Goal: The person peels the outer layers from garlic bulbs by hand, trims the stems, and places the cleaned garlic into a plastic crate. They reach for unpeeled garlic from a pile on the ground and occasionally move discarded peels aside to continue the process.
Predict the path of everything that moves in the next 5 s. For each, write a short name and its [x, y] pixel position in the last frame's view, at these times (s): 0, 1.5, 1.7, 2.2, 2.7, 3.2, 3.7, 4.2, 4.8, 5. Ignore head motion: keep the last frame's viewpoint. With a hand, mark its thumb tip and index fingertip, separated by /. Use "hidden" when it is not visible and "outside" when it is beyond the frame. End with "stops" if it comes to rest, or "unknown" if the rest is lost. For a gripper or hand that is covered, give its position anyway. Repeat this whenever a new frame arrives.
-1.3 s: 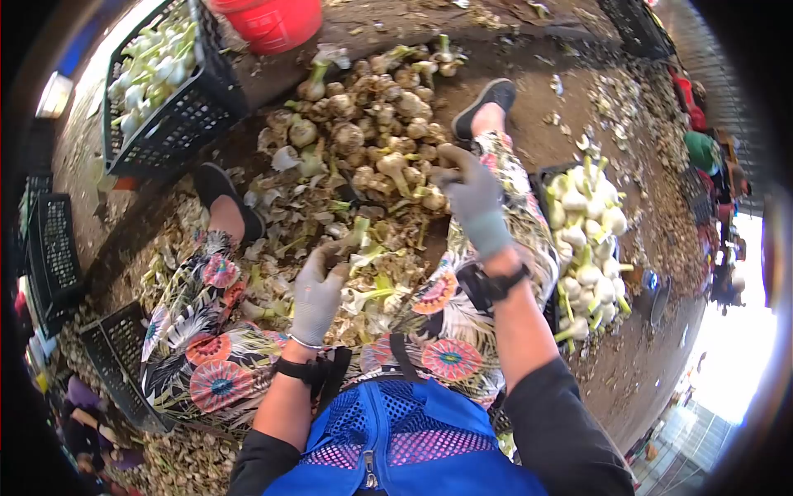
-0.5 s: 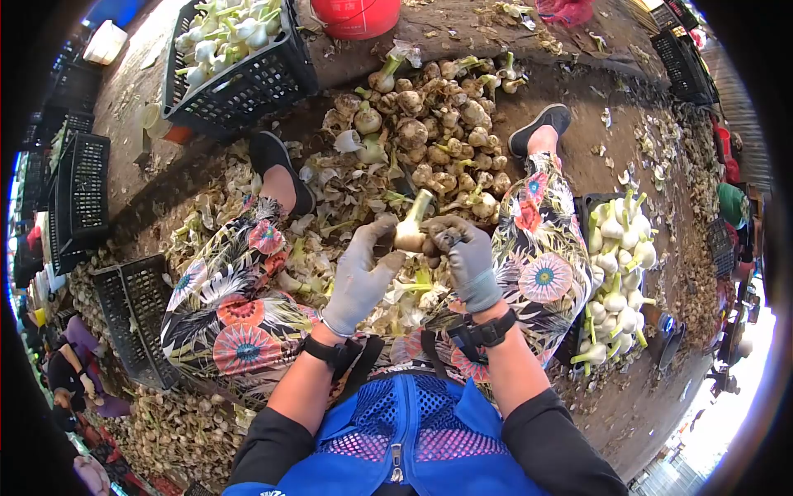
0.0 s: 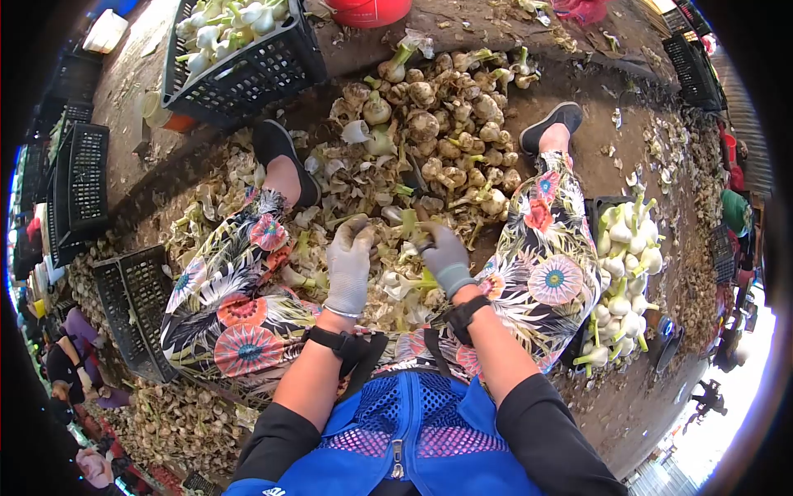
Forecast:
garlic bulb with green stem: [387, 236] [409, 260] [399, 273] [401, 271] [414, 275] [412, 299] [424, 289] [464, 279] [449, 268] [460, 275]
left hand: [368, 231]/[367, 220] [392, 252]/[406, 241] [378, 251]/[412, 255] [374, 249]/[407, 250] [389, 249]/[424, 277] [409, 282]/[424, 295] [416, 262]/[432, 262] [422, 300]/[416, 262] [445, 295]/[426, 285] [425, 281]/[414, 269]
right hand: [424, 240]/[425, 227] [437, 268]/[423, 238] [435, 276]/[420, 249] [436, 276]/[424, 248] [460, 265]/[453, 253] [447, 290]/[435, 268] [450, 288]/[442, 253] [509, 275]/[491, 254] [482, 267]/[477, 258] [486, 268]/[482, 260]

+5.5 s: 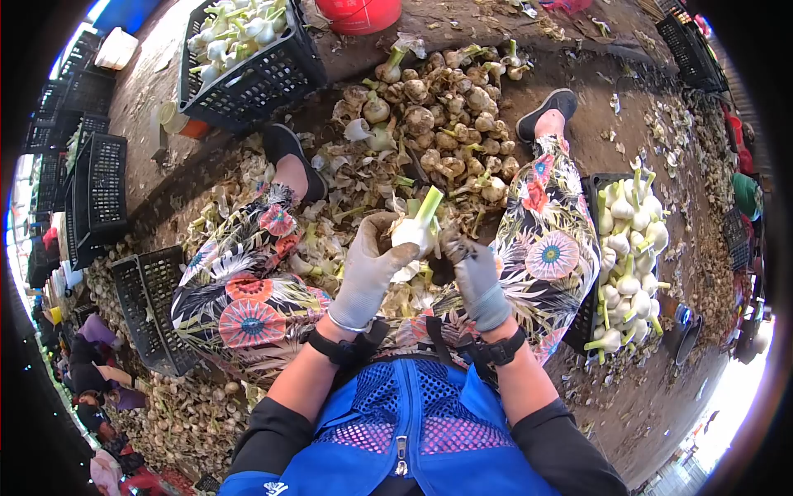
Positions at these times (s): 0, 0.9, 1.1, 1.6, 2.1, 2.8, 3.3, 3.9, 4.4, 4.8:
garlic bulb with green stem: [415, 233] [405, 234] [401, 239] [395, 233] [412, 236] [655, 312] hidden hidden hidden hidden
garlic bulb with short stem: [493, 188] [493, 188] [493, 188] [493, 188] [493, 188] [493, 188] [490, 179] [411, 226] [411, 237] [402, 279]
left hand: [413, 244]/[401, 218] [400, 246]/[393, 214] [408, 245]/[399, 221] [370, 224]/[385, 216] [396, 237]/[401, 225] [405, 244]/[410, 234] [394, 228]/[402, 230] [423, 242]/[397, 199] [387, 227]/[403, 213] [387, 253]/[423, 270]
right hand: [444, 240]/[435, 243] [438, 257]/[424, 246] [438, 261]/[426, 247] [424, 261]/[426, 248] [416, 255]/[431, 219] [648, 322]/[654, 315] [491, 173]/[496, 160] [436, 216]/[426, 205] [424, 230]/[424, 213] [424, 255]/[407, 233]

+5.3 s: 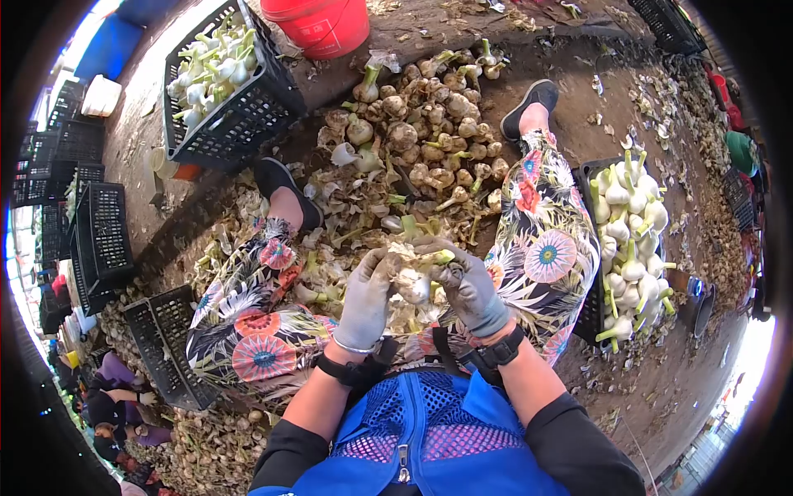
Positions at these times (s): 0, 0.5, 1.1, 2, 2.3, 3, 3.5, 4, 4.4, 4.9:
garlic bulb with short stem: [414, 280] [469, 243] [459, 260] [463, 263] [447, 256] hidden hidden hidden hidden hidden
small garlic bulb: [496, 200] [496, 200] [496, 200] [496, 200] [496, 200] [496, 200] [499, 200] [379, 227] [386, 248] [381, 277]
left hand: [387, 260]/[399, 255] [420, 338]/[419, 324] [427, 340]/[426, 334] [419, 311]/[409, 278] [475, 299]/[467, 253] [392, 248]/[399, 241] [382, 232]/[388, 229] [389, 233]/[374, 216] [392, 261]/[384, 232] [360, 253]/[398, 269]
right hand: [432, 274]/[420, 244] [498, 233]/[488, 225] [489, 242]/[484, 233] [493, 239]/[487, 251] [495, 255]/[491, 246] [580, 195]/[587, 174] [495, 205]/[509, 195] [415, 249]/[402, 223] [423, 253]/[416, 232] [413, 264]/[397, 248]

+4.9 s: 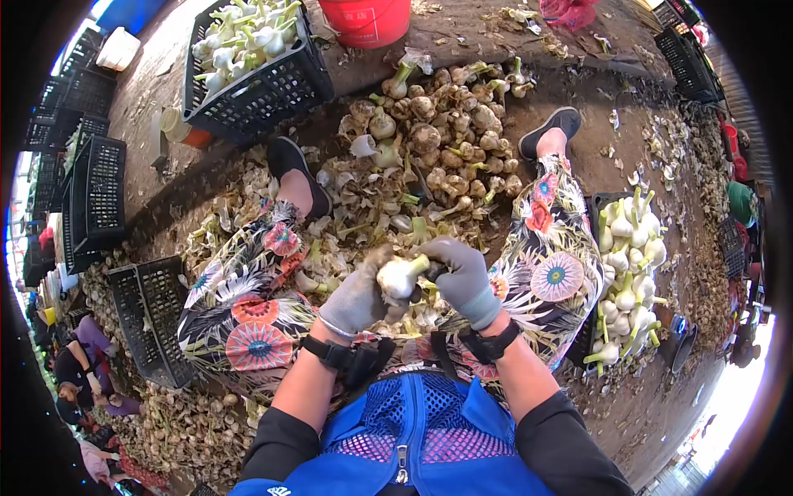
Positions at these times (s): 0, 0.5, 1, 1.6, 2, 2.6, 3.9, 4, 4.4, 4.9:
small garlic bulb: [399, 277] [425, 278] [447, 259] [441, 267] [453, 267] [426, 256] [410, 260] [413, 261] [413, 260] [420, 264]
left hand: [378, 250]/[415, 270] [404, 258]/[409, 248] [425, 286]/[411, 261] [437, 279]/[429, 282] [411, 277]/[411, 266] [427, 266]/[416, 241] [390, 247]/[396, 238] [395, 249]/[401, 242] [393, 254]/[392, 243] [393, 251]/[401, 250]
right hand: [430, 268]/[417, 250] [448, 268]/[437, 258] [472, 250]/[466, 248] [453, 266]/[459, 260] [477, 253]/[473, 246] [442, 278]/[434, 271] [447, 275]/[444, 263] [447, 276]/[442, 266] [446, 275]/[438, 263] [426, 286]/[438, 244]

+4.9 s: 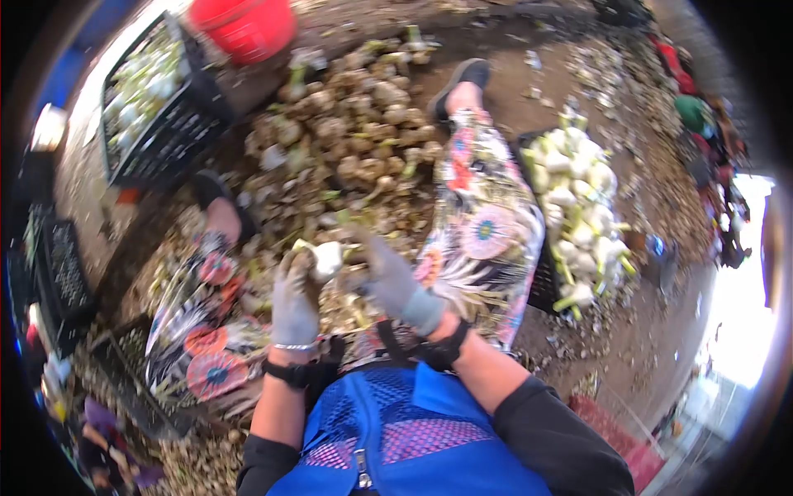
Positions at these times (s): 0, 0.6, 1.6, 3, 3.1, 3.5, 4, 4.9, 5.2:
small garlic bulb: [325, 258] [590, 163] hidden hidden hidden hidden hidden hidden hidden
garlic bulb with slim stem: [431, 151] [431, 151] [420, 164] [321, 238] [323, 240] [319, 242] [323, 263] [346, 273] [343, 259]
left hand: [302, 252]/[311, 249] [319, 251]/[328, 242] [316, 227]/[327, 225] [330, 257]/[301, 224] [330, 257]/[301, 226] [314, 253]/[307, 225] [299, 249]/[317, 239] [324, 258]/[358, 272] [335, 255]/[340, 249]
right hand: [342, 277]/[344, 232] [582, 178]/[596, 150] [425, 166]/[424, 160] [351, 231]/[346, 223] [352, 239]/[348, 228] [353, 241]/[339, 218] [347, 257]/[327, 227] [360, 236]/[346, 220] [353, 255]/[346, 234]

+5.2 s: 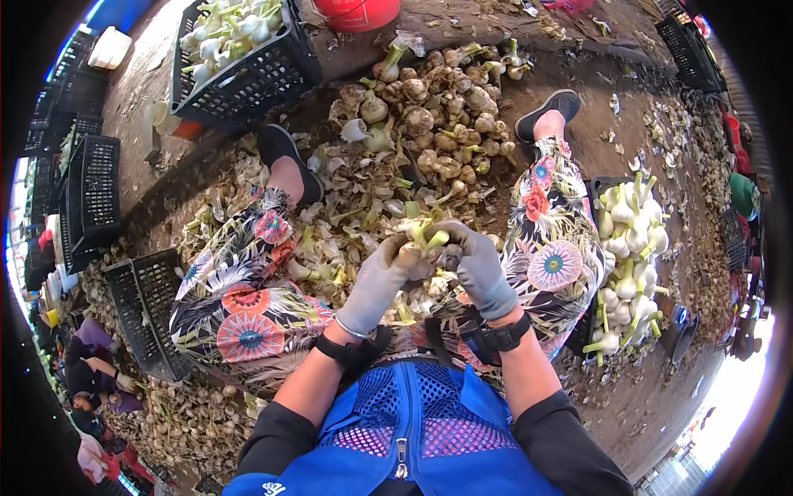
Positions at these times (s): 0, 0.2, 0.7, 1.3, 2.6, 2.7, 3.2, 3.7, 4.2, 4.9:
garlic bulb with slim stem: [420, 254] [426, 266] [457, 244] [451, 244] [379, 242] [376, 243] [366, 241] [446, 258] [675, 328] [663, 319]
left hand: [417, 249]/[416, 242] [408, 247]/[416, 249] [357, 236]/[357, 226] [417, 286]/[426, 278] [354, 226]/[382, 223] [353, 226]/[380, 225] [339, 224]/[373, 224] [368, 278]/[381, 268] [382, 270]/[389, 272] [382, 257]/[387, 258]
right hand: [431, 253]/[428, 230] [453, 246]/[439, 236] [481, 224]/[472, 226] [477, 232]/[465, 220] [413, 272]/[406, 262] [423, 268]/[422, 242] [404, 297]/[391, 284] [449, 280]/[452, 248] [667, 339]/[684, 327] [685, 296]/[683, 287]

